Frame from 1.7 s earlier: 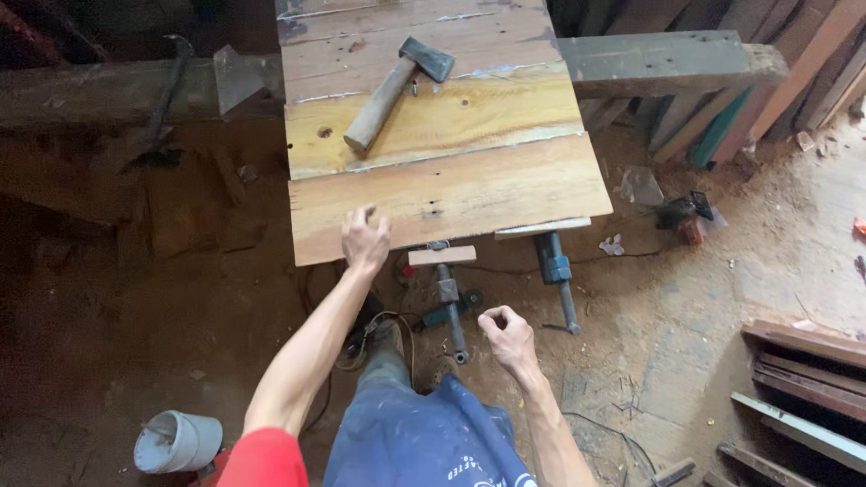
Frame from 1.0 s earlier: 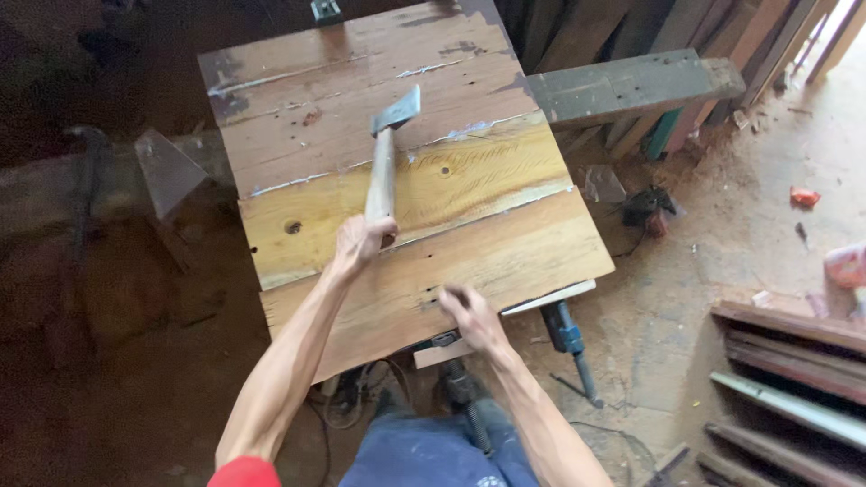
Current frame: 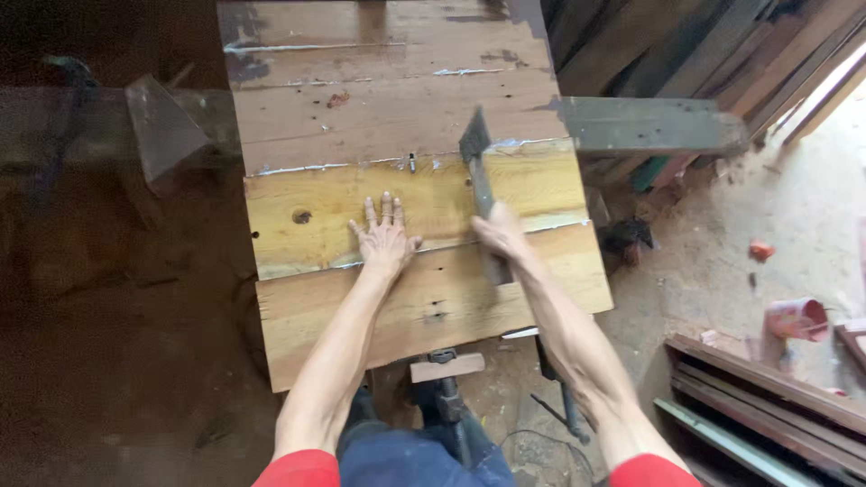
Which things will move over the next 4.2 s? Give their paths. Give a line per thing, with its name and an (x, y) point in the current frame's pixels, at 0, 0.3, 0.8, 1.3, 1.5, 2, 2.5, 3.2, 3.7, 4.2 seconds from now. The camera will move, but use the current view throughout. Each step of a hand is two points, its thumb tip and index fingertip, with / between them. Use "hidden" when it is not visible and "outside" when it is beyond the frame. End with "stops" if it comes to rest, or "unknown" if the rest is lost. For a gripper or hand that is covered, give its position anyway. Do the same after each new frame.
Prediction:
hatchet with wooden handle: (483, 192) (480, 195) (829, 64) (483, 212) (487, 198) (745, 80) (475, 216) (490, 294) (487, 208) (375, 267)
left hand: (423, 243)/(398, 200) (422, 244)/(399, 201) (422, 246)/(399, 202) (424, 246)/(401, 202) (420, 242)/(396, 198) (422, 247)/(398, 204) (422, 244)/(397, 202) (423, 241)/(400, 198) (280, 264)/(281, 266) (279, 265)/(281, 270)
right hand: (478, 208)/(491, 212) (471, 222)/(479, 220) (616, 135)/(627, 116) (472, 237)/(482, 233) (472, 230)/(477, 232) (535, 167)/(549, 153) (465, 255)/(475, 254) (482, 334)/(498, 310) (454, 264)/(468, 243) (381, 292)/(392, 272)

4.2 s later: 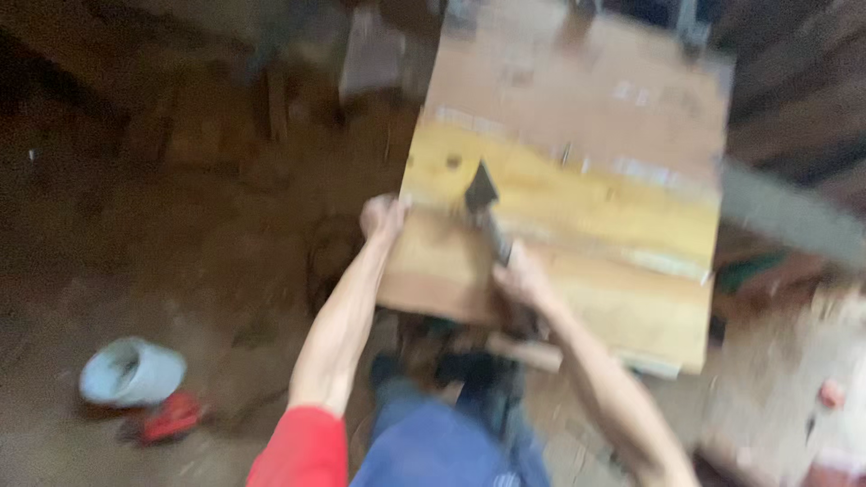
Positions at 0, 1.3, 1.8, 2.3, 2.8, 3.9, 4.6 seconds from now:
hatchet with wooden handle: (494, 239) (561, 167) (593, 208) (727, 243) (670, 169) (622, 219) (682, 478)
left hand: (411, 205)/(407, 210) (412, 208)/(382, 196) (410, 200)/(386, 192) (494, 186)/(489, 158) (562, 218)/(566, 172) (560, 216)/(569, 169) (605, 339)/(595, 332)
right hand: (497, 263)/(511, 250) (536, 196)/(555, 186) (581, 240)/(592, 233) (702, 258)/(707, 249) (654, 188)/(656, 195) (603, 243)/(610, 234) outside/(654, 467)

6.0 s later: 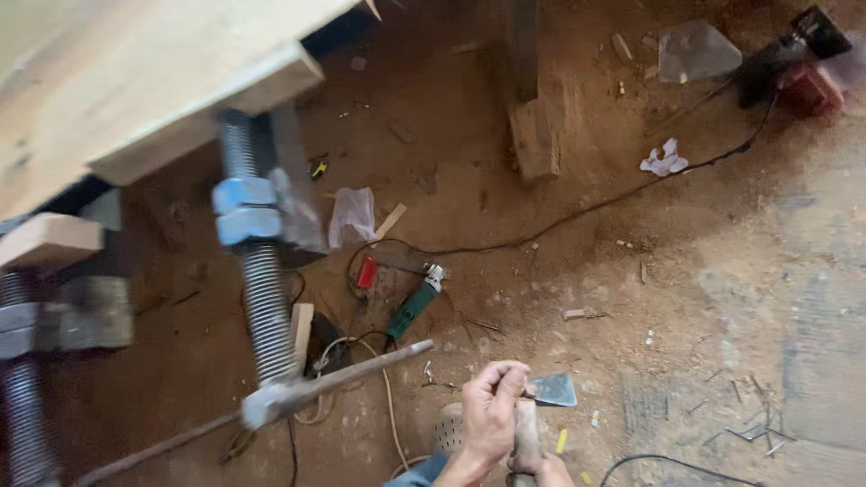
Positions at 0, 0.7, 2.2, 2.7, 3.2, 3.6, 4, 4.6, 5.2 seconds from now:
hatchet with wooden handle: (528, 426) (596, 485) outside outside outside outside outside outside outside
left hand: (519, 371)/(528, 373) (628, 383)/(618, 356) (399, 104)/(420, 85) (414, 89)/(428, 56) (423, 105)/(442, 66) (396, 89)/(427, 50) outside outside/(149, 21) outside/(120, 4)
right hand: (513, 465)/(511, 467) outside outside outside outside outside outside outside outside

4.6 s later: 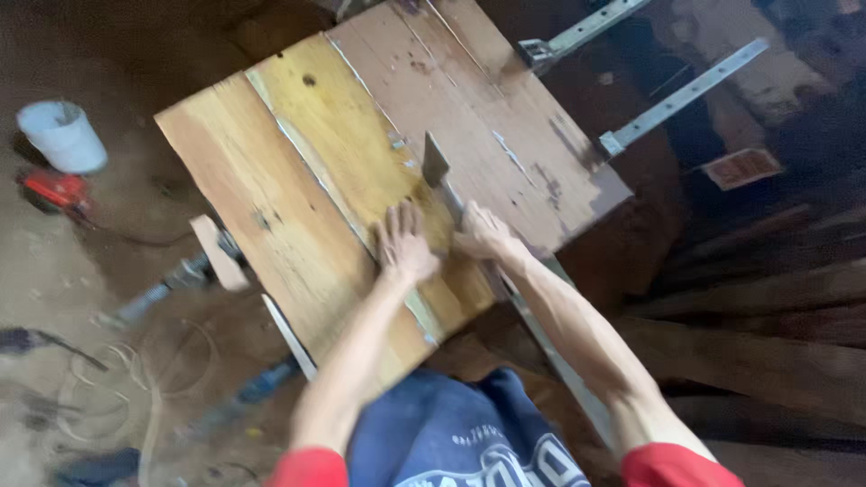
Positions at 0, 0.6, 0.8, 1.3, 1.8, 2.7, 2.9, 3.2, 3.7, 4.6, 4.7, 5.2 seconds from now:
hatchet with wooden handle: (453, 206) (527, 93) (458, 215) (578, 201) (520, 305) (537, 258) (542, 270) (551, 216) (485, 277) (446, 305) (431, 283) (404, 295)
left hand: (444, 264)/(415, 213) (452, 261)/(418, 198) (455, 264)/(422, 201) (461, 269)/(421, 211) (478, 284)/(453, 250) (489, 258)/(522, 256) (511, 261)/(541, 267) (463, 304)/(477, 309) (437, 344)/(440, 340) (411, 341)/(407, 338) (411, 341)/(410, 338) (404, 350)/(405, 347)
right hand: (463, 240)/(477, 218) (478, 124)/(487, 128) (464, 229)/(474, 215) (571, 233)/(591, 218) (540, 335)/(548, 321) (572, 293)/(580, 276) (571, 304)/(574, 284) (577, 274)/(580, 249) (510, 313)/(516, 293) (456, 367)/(468, 342) (431, 358)/(444, 328) (402, 351)/(416, 328)

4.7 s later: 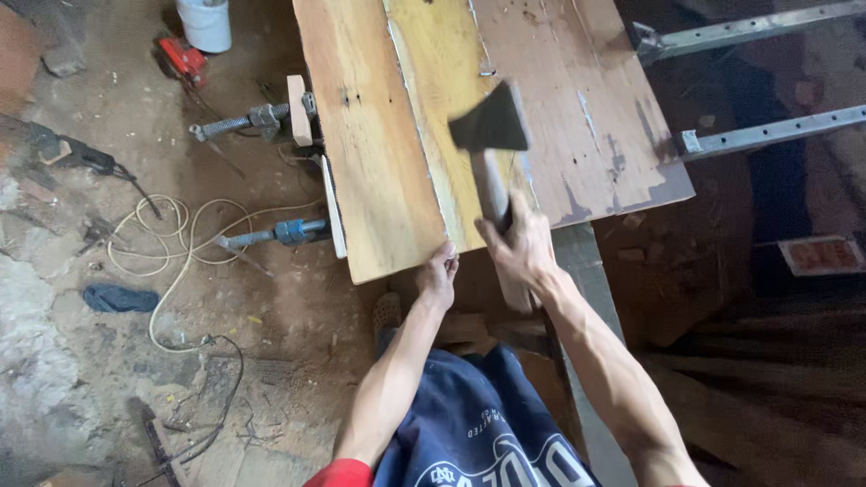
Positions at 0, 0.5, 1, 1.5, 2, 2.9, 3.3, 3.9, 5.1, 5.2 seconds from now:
hatchet with wooden handle: (495, 187) (461, 195) (469, 153) (496, 144) (580, 317) (591, 342) stops
left hand: (451, 245)/(450, 244) (441, 253)/(442, 252) (446, 236)/(451, 236) (487, 267)/(484, 274) (468, 243)/(470, 275) (471, 266)/(468, 251) (437, 178)/(436, 171) (476, 117)/(482, 86) (483, 133)/(485, 97) (481, 133)/(481, 97)
right hand: (481, 225)/(501, 209) (452, 222)/(471, 210) (470, 167)/(477, 162) (490, 156)/(505, 153) (561, 310)/(565, 309) (521, 214)/(553, 198) (495, 113)/(525, 99) outside (565, 38)/(595, 37) (558, 57)/(587, 49)

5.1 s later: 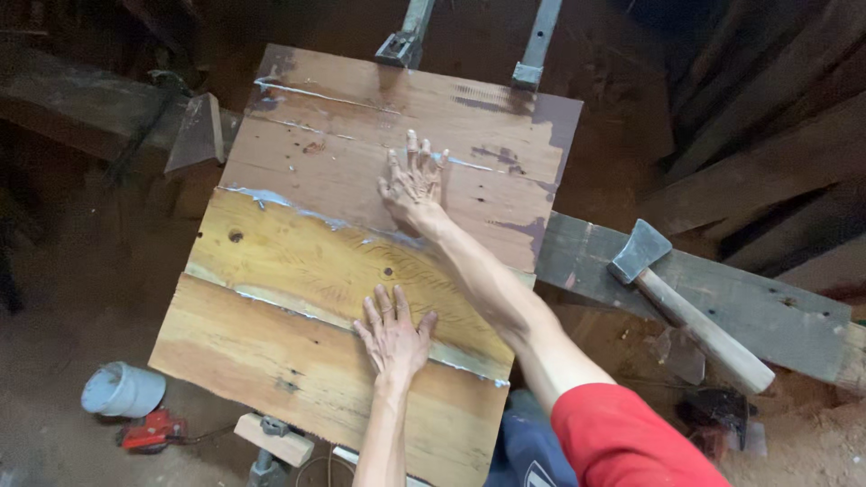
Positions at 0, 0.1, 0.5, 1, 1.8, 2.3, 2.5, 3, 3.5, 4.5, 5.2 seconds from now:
hatchet with wooden handle: (681, 308) (681, 308) (681, 308) (606, 345) (468, 294) (470, 279) (472, 297) (441, 302) (469, 344) (653, 345) (649, 372)
left hand: (432, 314)/(394, 287) (430, 316)/(392, 290) (430, 320)/(392, 292) (432, 326)/(398, 295) (430, 323)/(398, 287) (430, 323)/(398, 287) (429, 325)/(397, 289) (429, 321)/(398, 287) (430, 326)/(399, 292) (452, 420)/(444, 439) outside
right hand: (382, 184)/(394, 152) (399, 203)/(404, 169) (526, 318)/(531, 298) (588, 365)/(591, 350) (465, 324)/(476, 298) (486, 311)/(488, 286) (484, 321)/(490, 293) (455, 322)/(461, 291) (488, 363)/(491, 329) (653, 334)/(661, 318) outside

